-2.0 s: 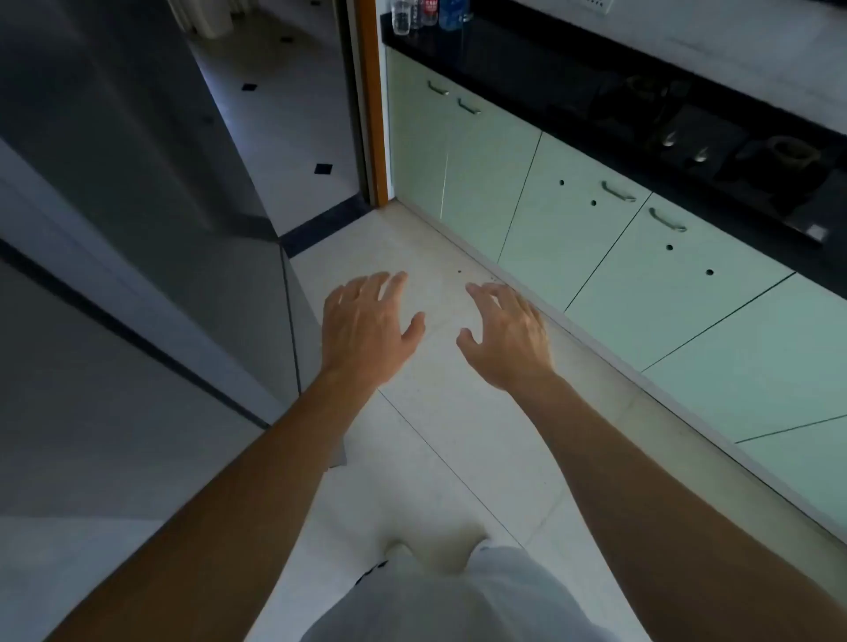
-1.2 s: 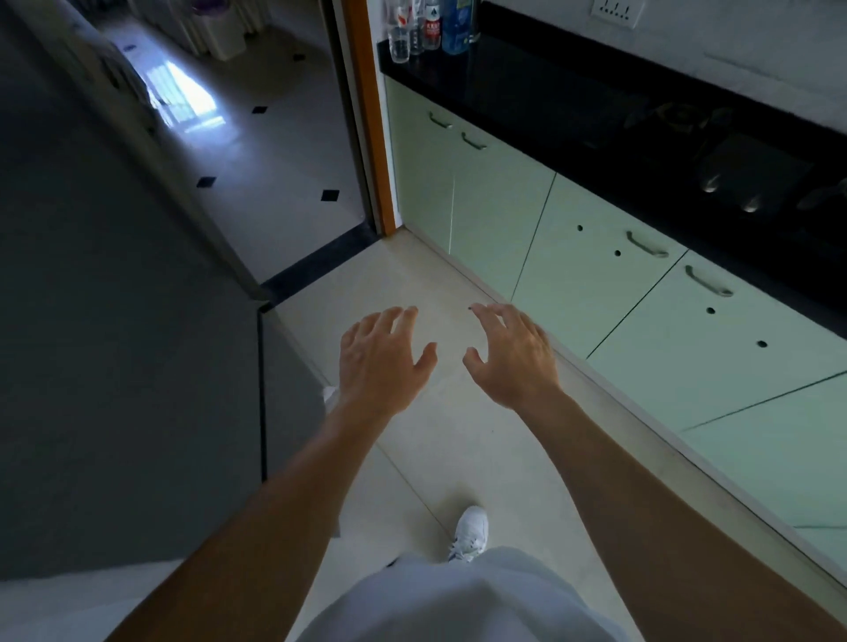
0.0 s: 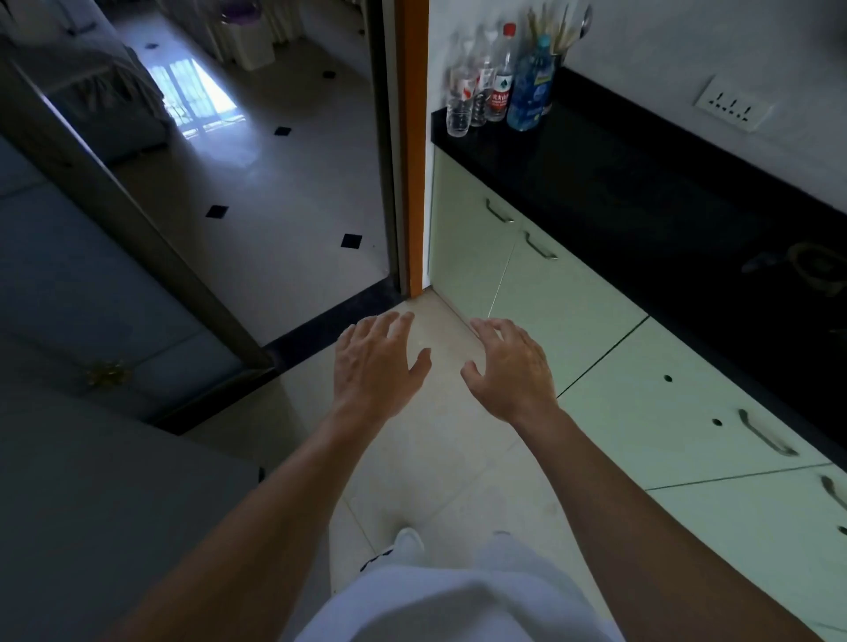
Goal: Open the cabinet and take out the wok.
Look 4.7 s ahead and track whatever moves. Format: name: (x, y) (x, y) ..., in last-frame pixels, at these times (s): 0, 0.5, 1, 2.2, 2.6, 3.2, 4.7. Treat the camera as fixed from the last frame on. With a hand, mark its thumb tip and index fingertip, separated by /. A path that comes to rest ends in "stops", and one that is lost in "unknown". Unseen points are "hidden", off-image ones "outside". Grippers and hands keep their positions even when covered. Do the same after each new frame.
pale green cabinet door: (470, 245) (470, 245) (470, 245) (470, 245) (470, 245) (466, 253) (414, 249)
left hand: (427, 350)/(405, 312) (431, 257)/(414, 232) (472, 172)/(460, 152) (497, 204)/(505, 195) (491, 233)/(502, 212) (471, 234)/(490, 214) (395, 241)/(420, 228)
right hand: (468, 363)/(478, 324) (468, 278)/(476, 252) (504, 190)/(513, 172) (514, 234)/(536, 228) (510, 241)/(531, 234) (495, 260)/(510, 257) (472, 348)/(505, 329)

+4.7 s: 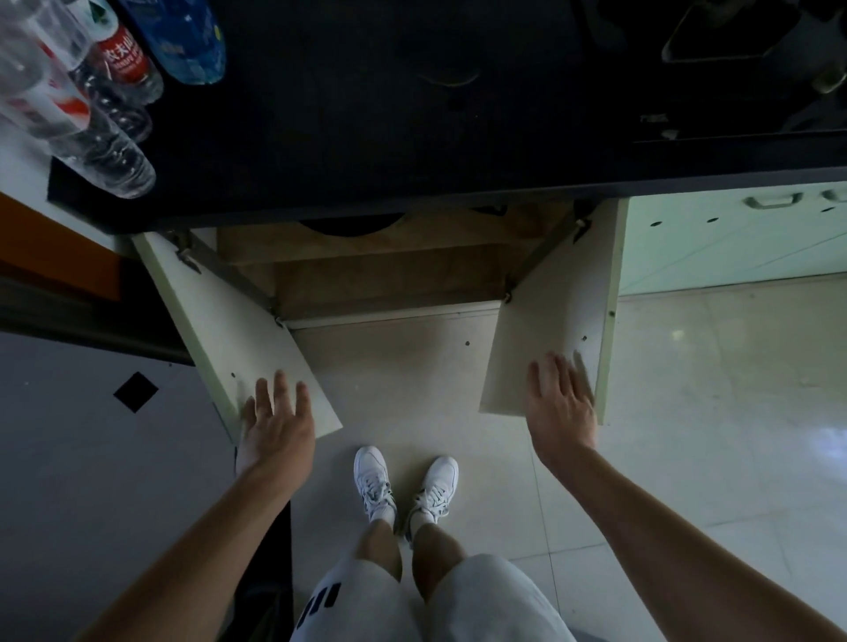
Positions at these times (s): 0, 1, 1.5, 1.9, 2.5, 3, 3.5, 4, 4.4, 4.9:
pale green cabinet door: (238, 338) (212, 350) stops
pale green cabinet door: (562, 311) (597, 337) stops
black wok with long handle: (352, 224) (352, 224) (352, 224) (352, 224) (358, 213) (384, 217) (393, 225) (397, 231) (406, 249) (404, 314)
left hand: (296, 437)/(295, 376) (302, 416)/(295, 371) (436, 313)/(433, 273) (470, 259)/(470, 211) (467, 250)/(462, 215) (444, 252)/(446, 256) (436, 276)/(441, 280) (431, 278)/(435, 277) (435, 329)/(437, 327) (433, 432)/(437, 425)
right hand: (543, 426)/(541, 367) (533, 400)/(556, 350) (489, 305)/(511, 268) (482, 238)/(500, 206) (468, 233)/(478, 228) (444, 287)/(453, 291) (421, 296)/(416, 300) (417, 287)/(415, 314) (420, 339)/(417, 364) (413, 445)/(413, 482)

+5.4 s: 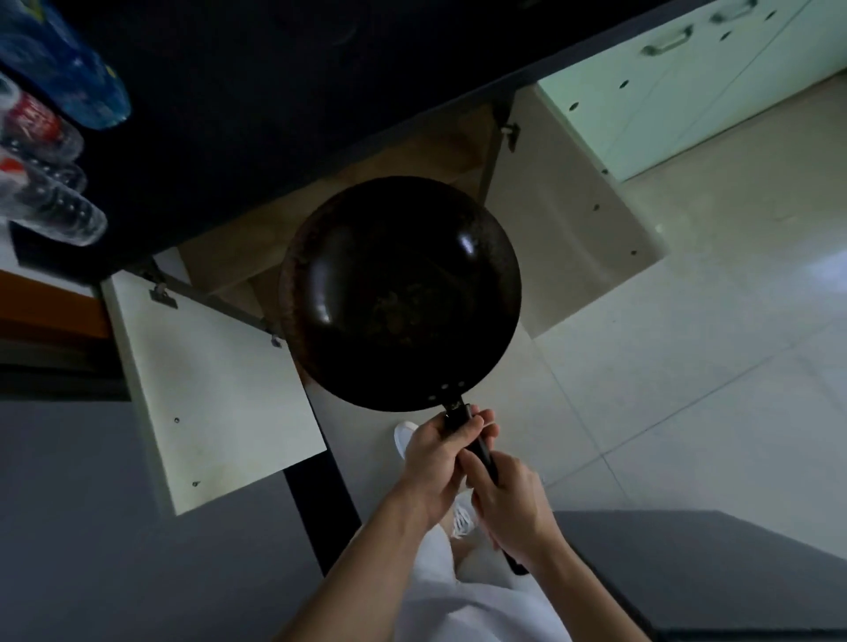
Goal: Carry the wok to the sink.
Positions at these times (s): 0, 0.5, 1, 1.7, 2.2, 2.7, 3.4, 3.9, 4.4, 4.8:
black wok with long handle: (400, 294) (467, 198) (683, 8) outside outside outside outside outside outside outside
left hand: (482, 427)/(484, 415) (536, 411)/(550, 401) (652, 262)/(663, 266) (817, 238)/(829, 245) outside outside outside outside outside outside
right hand: (462, 456)/(472, 492) (504, 440)/(500, 501) (604, 288)/(575, 347) (787, 236)/(724, 272) outside outside outside outside outside outside

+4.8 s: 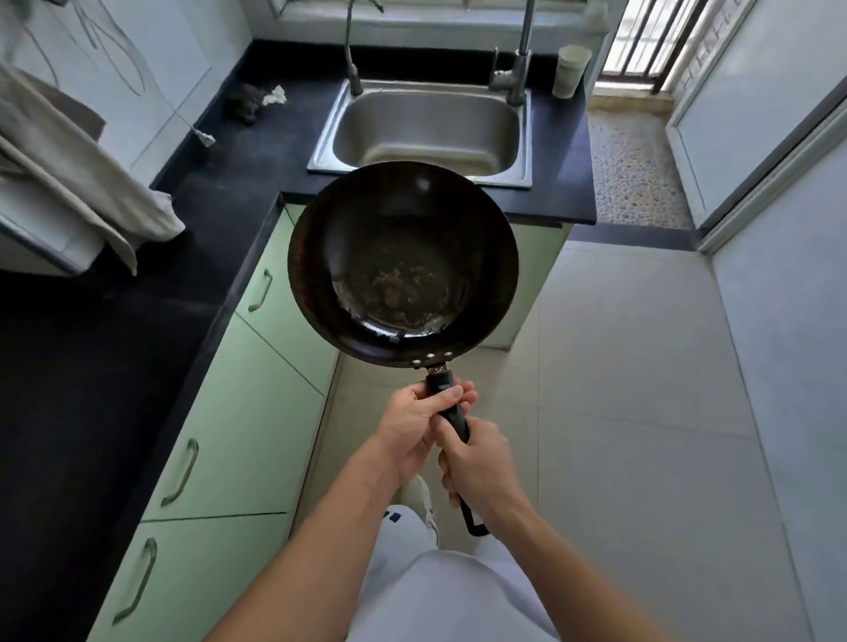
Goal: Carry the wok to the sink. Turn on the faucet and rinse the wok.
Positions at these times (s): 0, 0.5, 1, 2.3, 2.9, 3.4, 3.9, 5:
black wok with long handle: (402, 263) (400, 172) (434, 108) (413, 105) (420, 106) stops
left hand: (459, 394)/(464, 388) (441, 275)/(448, 276) (471, 185)/(476, 191) (424, 165)/(429, 175) stops
right hand: (432, 419)/(440, 455) (421, 287)/(424, 312) (457, 194)/(460, 215) (406, 171)/(405, 180) (409, 174)/(400, 182) (408, 175)/(402, 182) (458, 124)/(465, 132) (475, 80)/(493, 55)

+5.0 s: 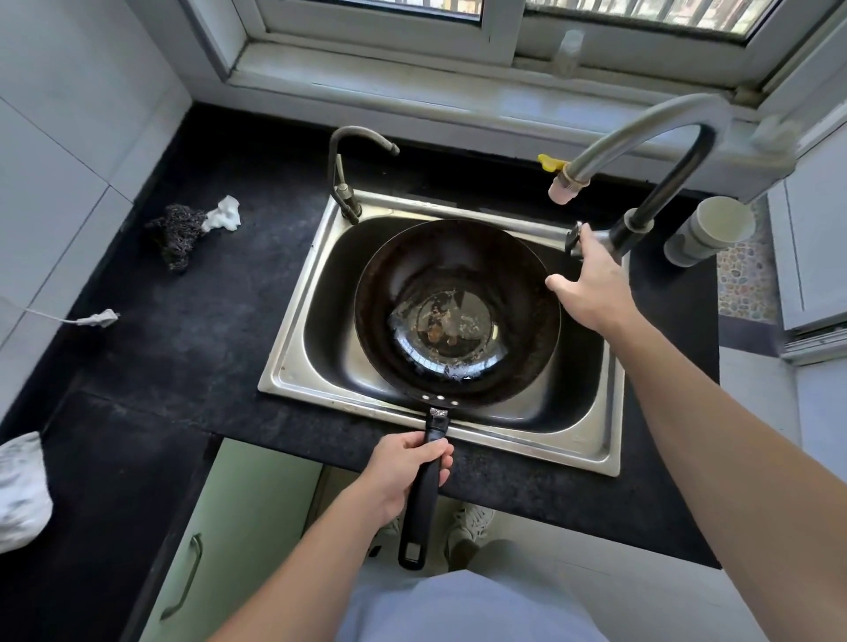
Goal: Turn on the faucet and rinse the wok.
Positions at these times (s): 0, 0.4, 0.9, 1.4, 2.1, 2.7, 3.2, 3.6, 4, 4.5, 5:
black wok with long handle: (457, 312) (457, 312) (456, 312) (451, 313) (444, 314) (444, 317) (445, 318) (447, 318) (446, 301) (450, 325) (431, 292)
left hand: (447, 448)/(452, 454) (446, 448)/(452, 453) (445, 448)/(451, 452) (447, 449)/(451, 454) (448, 450)/(451, 454) (450, 452)/(452, 456) (449, 448)/(451, 457) (453, 450)/(458, 457) (460, 449)/(470, 455) (470, 469)/(479, 469) (467, 429)/(478, 429)
right hand: (550, 277)/(587, 225) (548, 278)/(584, 226) (550, 284)/(577, 243) (504, 429)/(516, 409) (402, 480)/(392, 486) (415, 460)/(403, 488) (419, 457)/(399, 481) (427, 456)/(407, 497) (436, 466)/(420, 495) (448, 489)/(436, 528) (446, 451)/(441, 489)

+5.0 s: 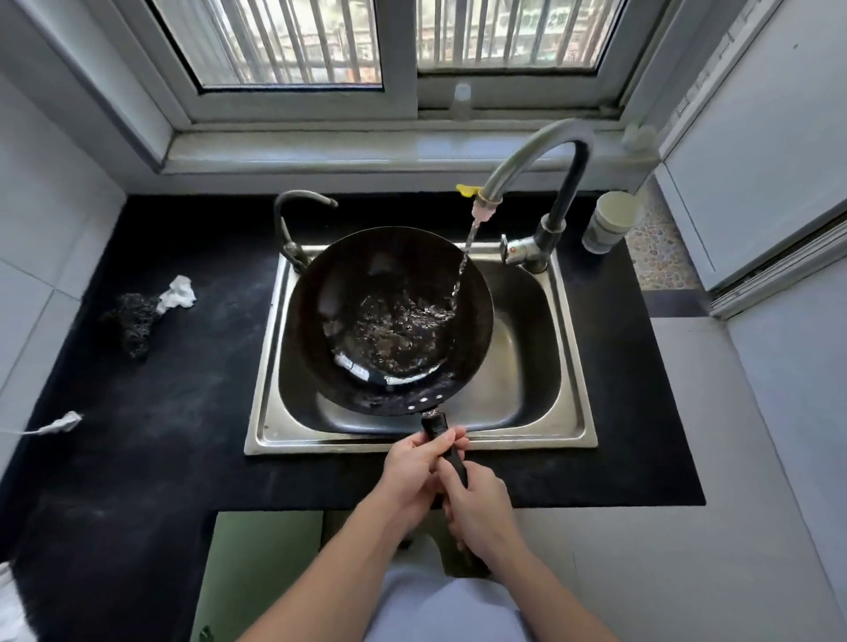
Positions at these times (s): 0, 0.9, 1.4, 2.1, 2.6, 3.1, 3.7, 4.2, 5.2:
black wok with long handle: (392, 320) (384, 321) (413, 339) (394, 345) (369, 340) (389, 327) (418, 341) (404, 326) (395, 336)
left hand: (453, 436)/(464, 434) (459, 445)/(460, 439) (478, 463)/(479, 460) (456, 466)/(457, 466) (442, 460)/(442, 461) (461, 444)/(463, 446) (481, 461)/(484, 463) (470, 440)/(476, 441) (460, 452)/(465, 452)
right hand: (439, 462)/(442, 498) (440, 466)/(445, 501) (453, 484)/(456, 520) (435, 488)/(437, 521) (424, 485)/(433, 525) (439, 469)/(448, 505) (457, 483)/(463, 520) (450, 463)/(460, 499) (438, 475)/(447, 511)

